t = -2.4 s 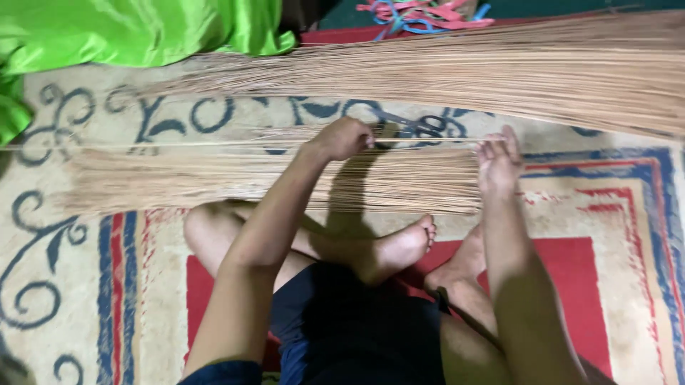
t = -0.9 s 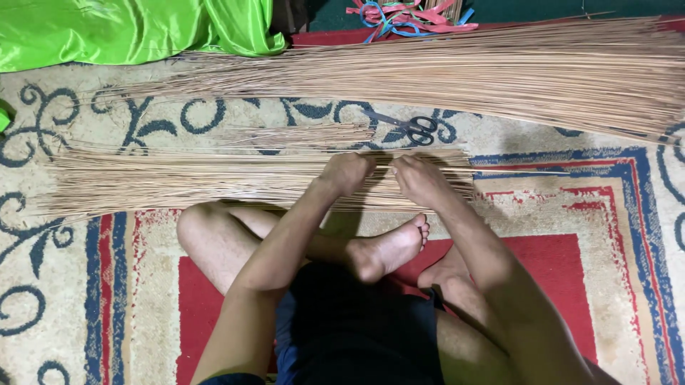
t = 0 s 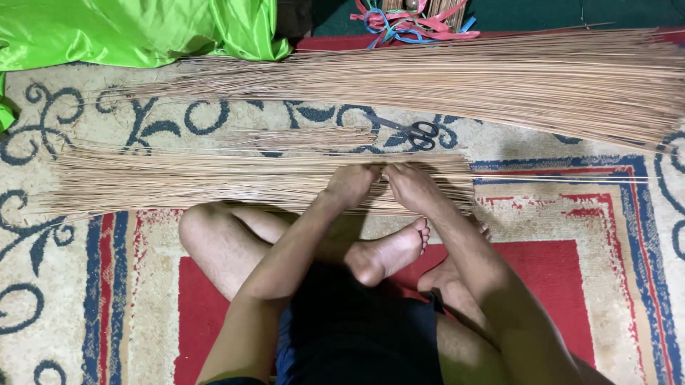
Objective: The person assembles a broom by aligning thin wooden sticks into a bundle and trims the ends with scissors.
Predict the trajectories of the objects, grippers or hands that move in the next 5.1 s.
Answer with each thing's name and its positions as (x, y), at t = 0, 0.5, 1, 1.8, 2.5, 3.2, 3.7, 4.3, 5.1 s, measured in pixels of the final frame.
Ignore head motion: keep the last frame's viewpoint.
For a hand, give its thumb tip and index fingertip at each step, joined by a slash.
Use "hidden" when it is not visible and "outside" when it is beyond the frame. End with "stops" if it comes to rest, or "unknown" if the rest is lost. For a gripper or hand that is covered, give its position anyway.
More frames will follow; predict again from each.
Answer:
black-handled scissors: (408, 130) (408, 130) (408, 130) (408, 130) (407, 129) (422, 113) (391, 118) (379, 119) (382, 128)
small bunch of thin wooden sticks: (428, 169) (470, 175) (496, 182) (511, 185) (513, 183) (492, 185) (488, 185) (482, 185) (483, 187)
left hand: (365, 184)/(373, 181) (335, 182)/(341, 178) (351, 185)/(359, 180) (366, 177)/(360, 173) (349, 159)/(352, 150) (361, 153)/(365, 145) (371, 147)/(374, 142) (372, 145)/(376, 137) (371, 153)/(374, 145)
right hand: (391, 182)/(387, 180) (423, 182)/(418, 177) (411, 181)/(406, 180) (381, 166)/(378, 171) (421, 138)/(426, 134) (439, 131)/(444, 118) (402, 140)/(419, 119) (394, 130)/(407, 118) (396, 141)/(407, 125)

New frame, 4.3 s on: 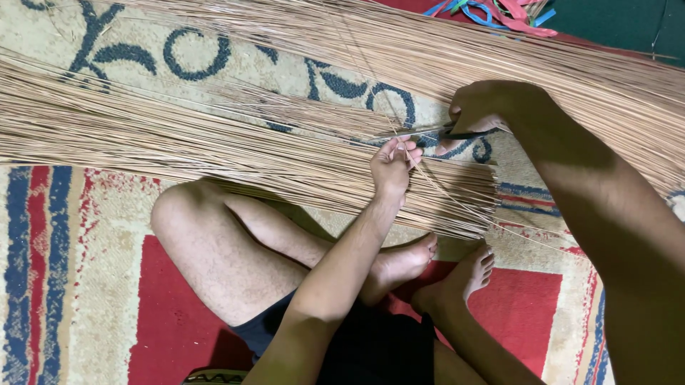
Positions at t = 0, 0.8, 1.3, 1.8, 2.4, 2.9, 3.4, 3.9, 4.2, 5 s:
black-handled scissors: (430, 132) (423, 136) (444, 125) (455, 130) stops
small bunch of thin wooden sticks: (514, 228) (511, 228) (526, 223) (547, 223) (562, 192) (517, 209) (485, 203) (408, 176) (339, 170) (307, 161)
short thin dark stick tip: (366, 62) (345, 67) (339, 74) stops
left hand: (399, 146)/(406, 137) (394, 154)/(400, 144) (377, 153)/(381, 145) (338, 130)/(343, 123) (373, 174)/(388, 145) (345, 180)/(352, 175) (389, 191)/(397, 186) (328, 170)/(333, 166) (397, 195)/(402, 193) (373, 182)/(369, 182)
right hand: (447, 153)/(461, 138) (436, 157)/(453, 140) (466, 144)/(467, 130) (462, 190)/(455, 197) (403, 168)/(397, 165) (436, 198)/(428, 193) (419, 197)/(411, 191) (464, 195)/(460, 191) (424, 199)/(420, 196) (486, 205)/(482, 201)

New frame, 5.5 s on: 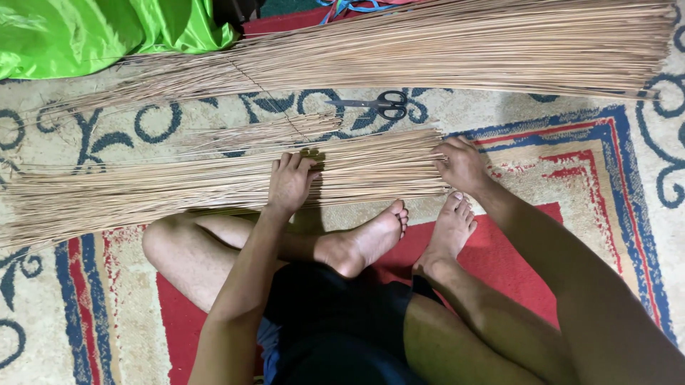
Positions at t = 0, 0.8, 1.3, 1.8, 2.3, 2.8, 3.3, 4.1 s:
short thin dark stick tip: (267, 94) (267, 94) (267, 94) (267, 94) (276, 107) hidden hidden hidden
left hand: (317, 177)/(313, 166) (273, 156)/(267, 151) (278, 155)/(273, 154) (279, 155)/(274, 153) (271, 103)/(271, 103) (279, 131)/(282, 130) (289, 88)/(286, 82) (286, 87)/(287, 85)
right hand: (437, 162)/(434, 153) (416, 139)/(424, 121) (415, 141)/(421, 129) (414, 138)/(422, 128) (379, 126)/(383, 113) (364, 117)/(369, 107) (343, 96)/(342, 85) (342, 103)/(343, 93)

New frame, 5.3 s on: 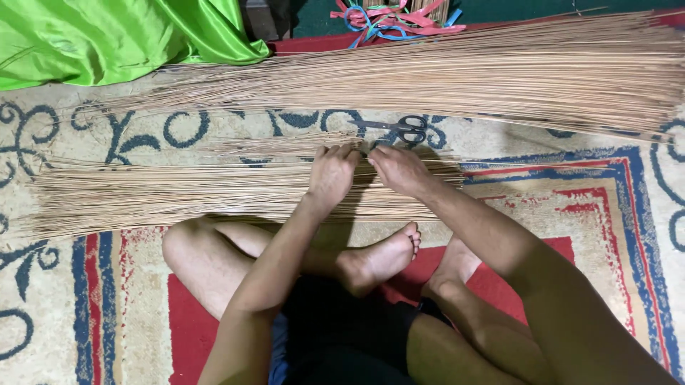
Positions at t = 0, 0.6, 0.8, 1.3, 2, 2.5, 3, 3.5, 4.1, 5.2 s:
small bunch of thin wooden sticks: (364, 154) (314, 159) (297, 160) (256, 163) (263, 164) (263, 168) (261, 168) (261, 167) (260, 166) (251, 148)
left hand: (353, 161)/(355, 161) (325, 166)/(320, 166) (368, 172)/(366, 171) (313, 169)/(309, 166) (341, 168)/(349, 171) (347, 174)/(348, 176) (349, 175)/(349, 176) (348, 168)/(350, 167) (346, 166)/(351, 166) (361, 150)/(368, 151)
right hand: (372, 164)/(373, 163) (418, 165)/(419, 164) (381, 173)/(381, 171) (441, 165)/(438, 162) (443, 171)/(443, 171) (443, 175)/(444, 175) (445, 175)/(444, 173) (459, 158)/(463, 152) (455, 144)/(473, 129) (467, 150)/(476, 138)

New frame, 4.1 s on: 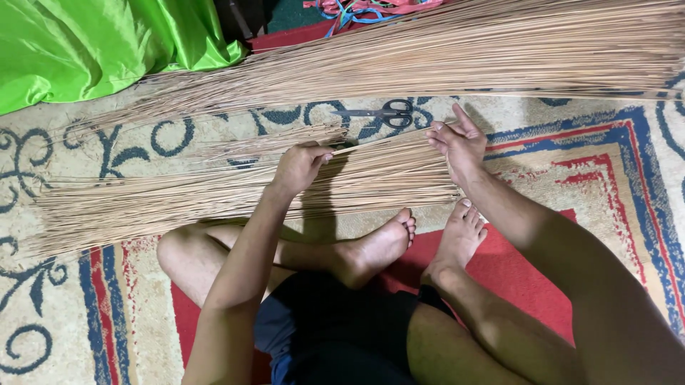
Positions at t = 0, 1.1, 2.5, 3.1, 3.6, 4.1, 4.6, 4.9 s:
small bunch of thin wooden sticks: (241, 167) (232, 150) (267, 154) (290, 158) (315, 157) (372, 153) (415, 147) (435, 152)
left hand: (328, 158)/(333, 158) (342, 140)/(349, 140) (359, 155)/(361, 157) (324, 167)/(323, 170) (352, 168)/(354, 170) (326, 172)/(330, 174) (322, 172)/(330, 169) (328, 175)/(335, 173)
right hand: (437, 124)/(456, 106) (449, 129)/(459, 116) (387, 161)/(382, 146) (410, 157)/(410, 157) (373, 169)/(369, 168) (420, 157)/(421, 155) (417, 156)/(414, 154) (408, 159)/(410, 160)

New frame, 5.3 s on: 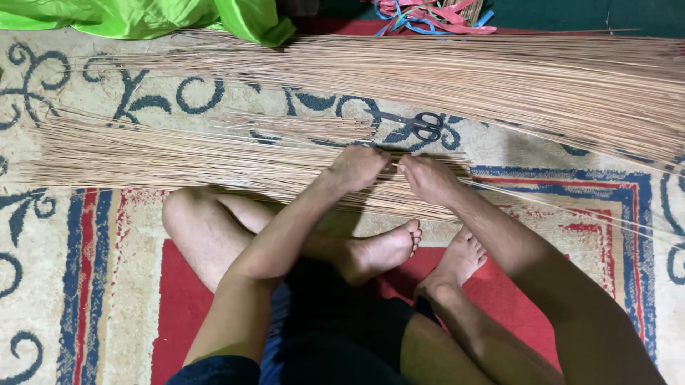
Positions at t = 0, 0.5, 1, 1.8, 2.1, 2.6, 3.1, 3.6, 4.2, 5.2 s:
black-handled scissors: (412, 123) (412, 123) (412, 123) (416, 127) (422, 111) (364, 107) (346, 101) (343, 103) (346, 120) (393, 104)
small bunch of thin wooden sticks: (487, 187) (497, 193) (485, 183) (478, 171) (461, 171) (453, 170) (446, 167) (445, 167) (461, 174) (491, 167)
left hand: (377, 173)/(379, 173) (350, 155)/(352, 157) (337, 136)/(337, 122) (334, 139)/(334, 131) (334, 136)/(338, 130) (339, 133)/(343, 126) (342, 132)/(346, 126) (340, 133)/(345, 128) (344, 146)/(348, 140) (323, 133)/(324, 127)
right hand: (404, 173)/(402, 172) (381, 162)/(379, 163) (373, 150)/(370, 153) (428, 142)/(433, 135) (442, 119)/(442, 120) (385, 105)/(393, 106) (355, 104)/(369, 98) (351, 111)/(366, 95) (362, 118)/(373, 105) (397, 140)/(401, 148)

